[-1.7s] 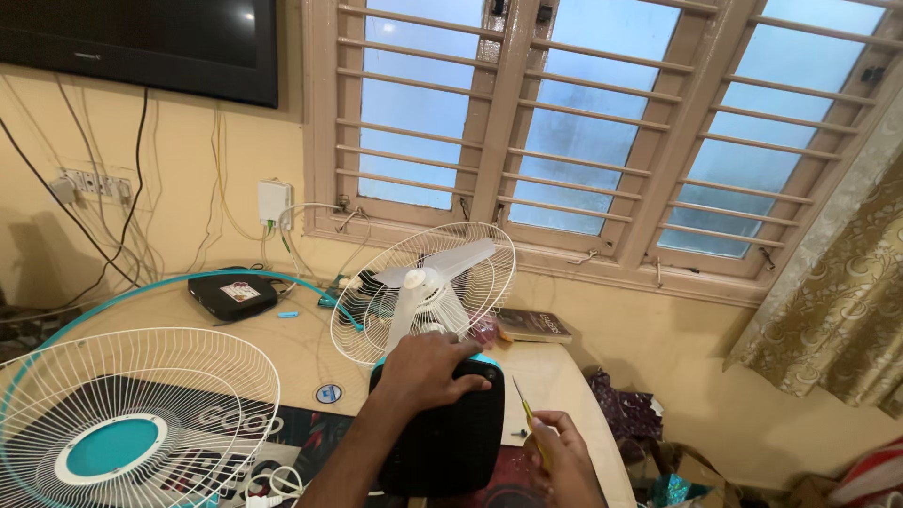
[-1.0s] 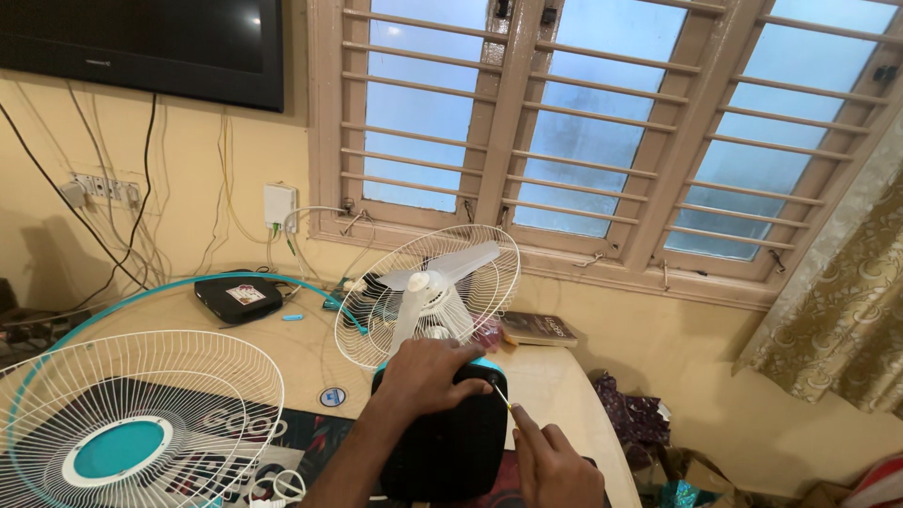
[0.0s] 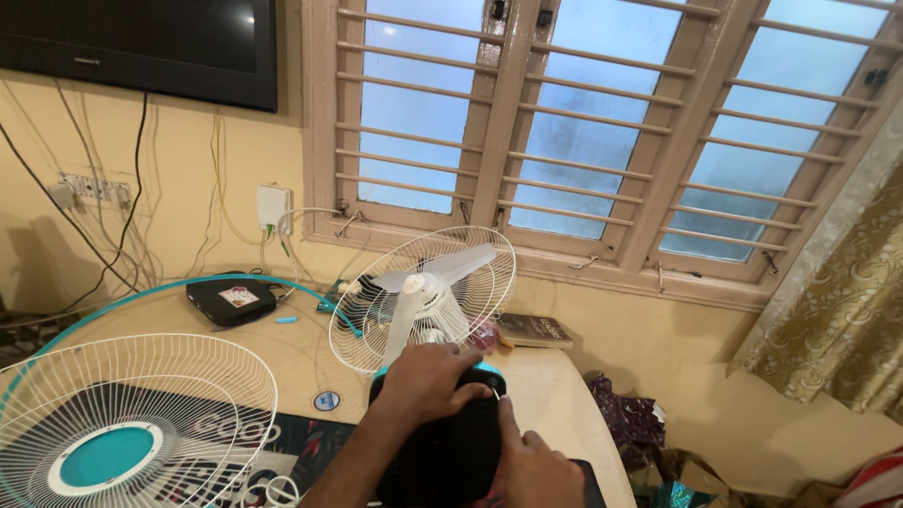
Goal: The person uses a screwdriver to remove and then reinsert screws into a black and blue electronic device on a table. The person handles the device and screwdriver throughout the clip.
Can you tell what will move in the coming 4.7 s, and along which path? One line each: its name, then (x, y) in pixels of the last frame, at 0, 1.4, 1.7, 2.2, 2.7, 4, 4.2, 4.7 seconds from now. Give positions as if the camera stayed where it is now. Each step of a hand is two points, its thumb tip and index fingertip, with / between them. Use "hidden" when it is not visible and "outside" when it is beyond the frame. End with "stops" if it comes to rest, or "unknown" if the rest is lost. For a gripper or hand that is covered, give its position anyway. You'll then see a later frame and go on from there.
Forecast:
right hand: (502, 458)/(504, 396) (515, 429)/(494, 415) (522, 433)/(513, 436) (520, 439)/(526, 413) (521, 444)/(512, 407) (517, 432)/(512, 412) (520, 421)/(517, 410) (517, 433)/(494, 421)

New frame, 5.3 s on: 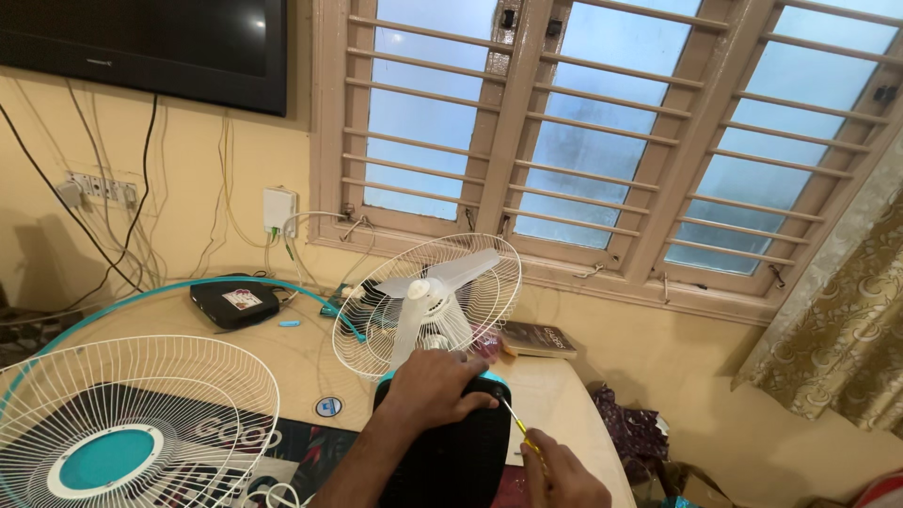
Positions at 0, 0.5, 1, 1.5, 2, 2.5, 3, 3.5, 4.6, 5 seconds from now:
yellow-handled screwdriver: (526, 435) (520, 428) (515, 424) (517, 425) (512, 433) (530, 429) (520, 427) (518, 425) (508, 435) (516, 439)
right hand: (527, 452)/(534, 435) (524, 450)/(521, 416) (514, 461)/(516, 408) (525, 428)/(520, 415) (524, 436)/(502, 432) (530, 448)/(538, 424) (524, 451)/(525, 428) (518, 432)/(530, 426) (520, 435)/(502, 440) (523, 443)/(519, 452)

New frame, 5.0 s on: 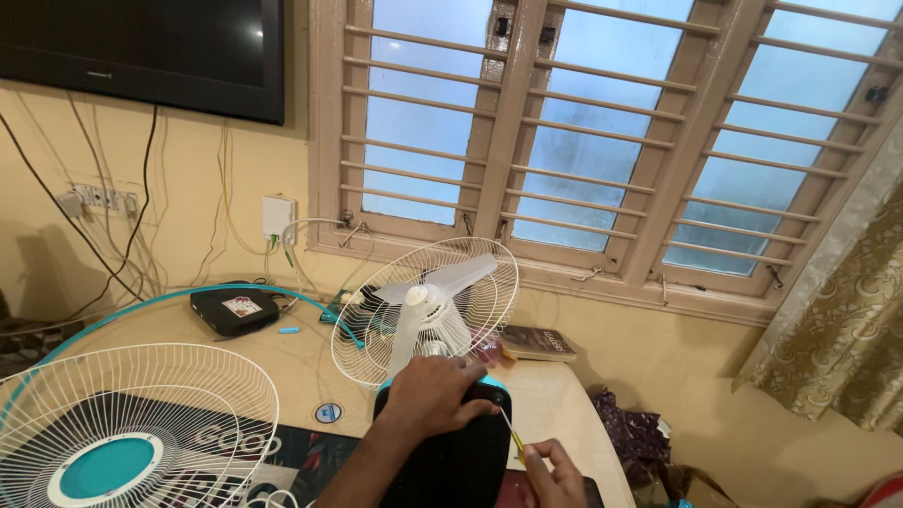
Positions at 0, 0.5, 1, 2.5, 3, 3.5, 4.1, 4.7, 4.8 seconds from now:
yellow-handled screwdriver: (518, 443) (524, 431) (521, 427) (519, 421) (516, 420) (513, 419) (510, 426) (506, 437) (506, 437)
right hand: (524, 447)/(520, 456) (525, 451)/(527, 419) (523, 447)/(523, 415) (530, 450)/(522, 410) (514, 435)/(521, 413) (511, 429)/(516, 420) (518, 427)/(497, 428) (519, 433)/(497, 425) (519, 434)/(495, 431)

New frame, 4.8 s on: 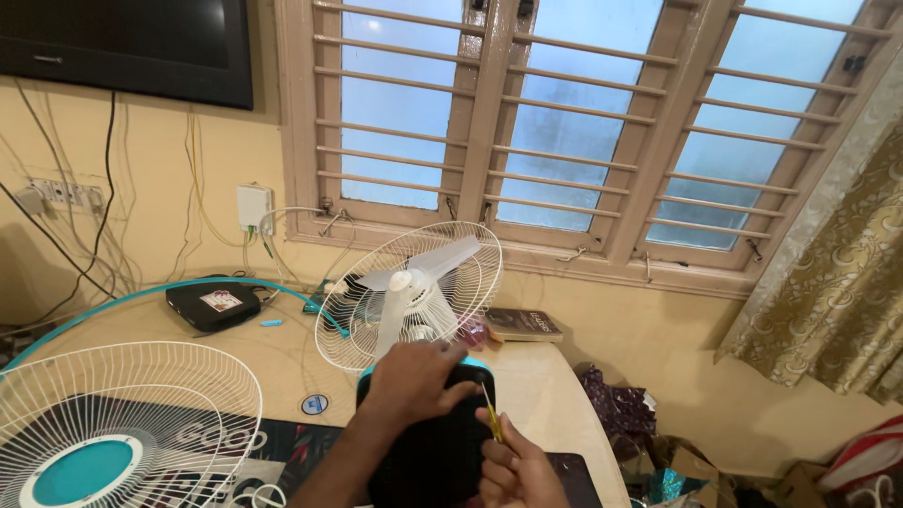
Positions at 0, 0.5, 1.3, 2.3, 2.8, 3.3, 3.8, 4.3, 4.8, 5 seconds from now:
yellow-handled screwdriver: (494, 422) (521, 412) (508, 406) (510, 408) (501, 420) (501, 424) (502, 417) (504, 415) (503, 403) (501, 402)
right hand: (507, 418)/(483, 417) (521, 425)/(520, 408) (511, 429)/(503, 385) (506, 407)/(504, 393) (512, 414)/(488, 414) (502, 428)/(504, 428) (506, 439)/(515, 425) (506, 432)/(514, 411) (505, 422)/(511, 397) (501, 415)/(511, 407)

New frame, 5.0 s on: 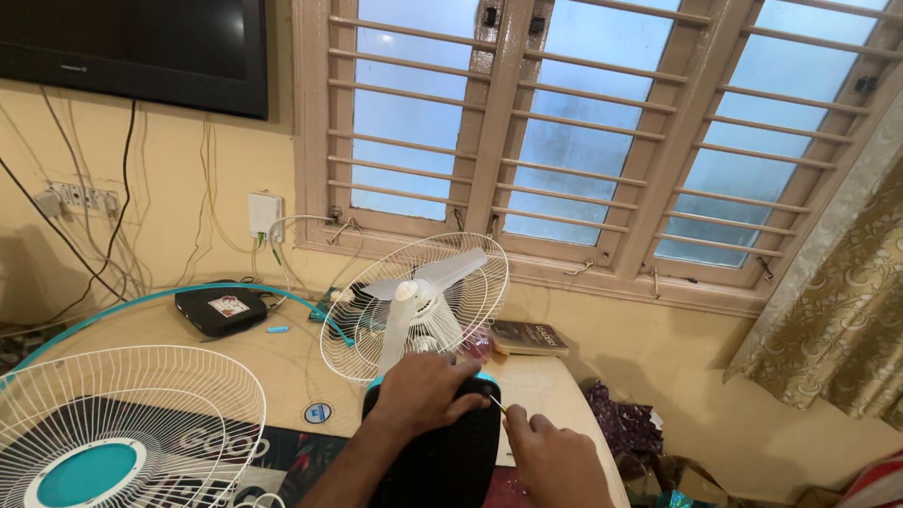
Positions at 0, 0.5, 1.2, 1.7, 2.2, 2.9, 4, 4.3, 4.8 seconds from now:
yellow-handled screwdriver: (509, 416) (508, 422) (516, 433) (527, 427) (511, 422) stops
right hand: (509, 430)/(519, 422) (514, 433)/(516, 425) (528, 427)/(506, 439) (532, 434)/(517, 424) (516, 449)/(516, 417) (515, 445)/(515, 415) (513, 440)/(511, 406) (512, 420)/(510, 408) (514, 428)/(506, 419)

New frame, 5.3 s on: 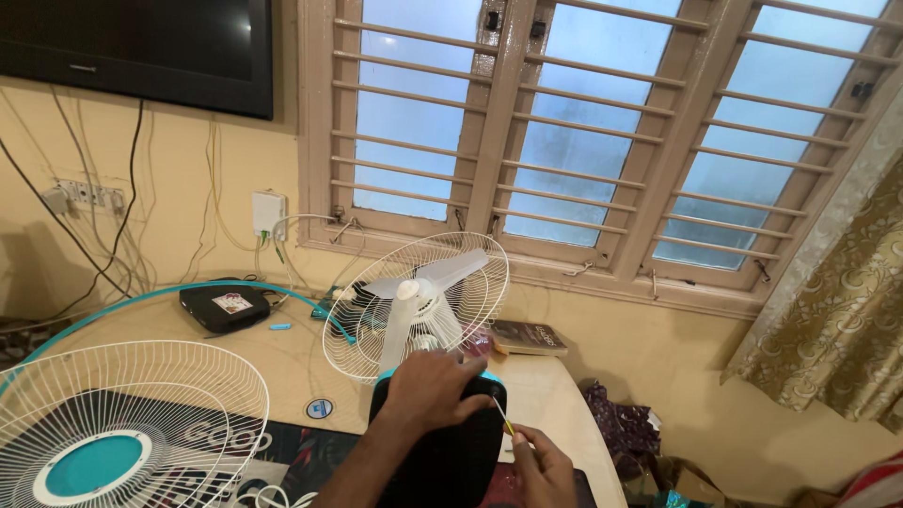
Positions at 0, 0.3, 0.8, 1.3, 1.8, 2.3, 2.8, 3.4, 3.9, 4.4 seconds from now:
yellow-handled screwdriver: (509, 428) (535, 430) (557, 445) (564, 454) (564, 463) (551, 462) (556, 482) (542, 501) stops
left hand: (490, 406)/(480, 362) (492, 408)/(483, 353) (532, 459)/(532, 438) (549, 463)/(548, 448) (539, 478)/(542, 462) (539, 481)/(529, 446) (542, 494)/(532, 458) (508, 492)/(519, 461) (511, 491)/(518, 459) (530, 481)/(530, 443)
right hand: (515, 439)/(506, 429) (538, 444)/(529, 430) (556, 457)/(549, 443) (568, 460)/(557, 447) (590, 483)/(596, 453) (568, 489)/(569, 474) (558, 479)/(557, 476) (540, 487)/(562, 484) (538, 489)/(555, 492) (584, 487)/(591, 486)

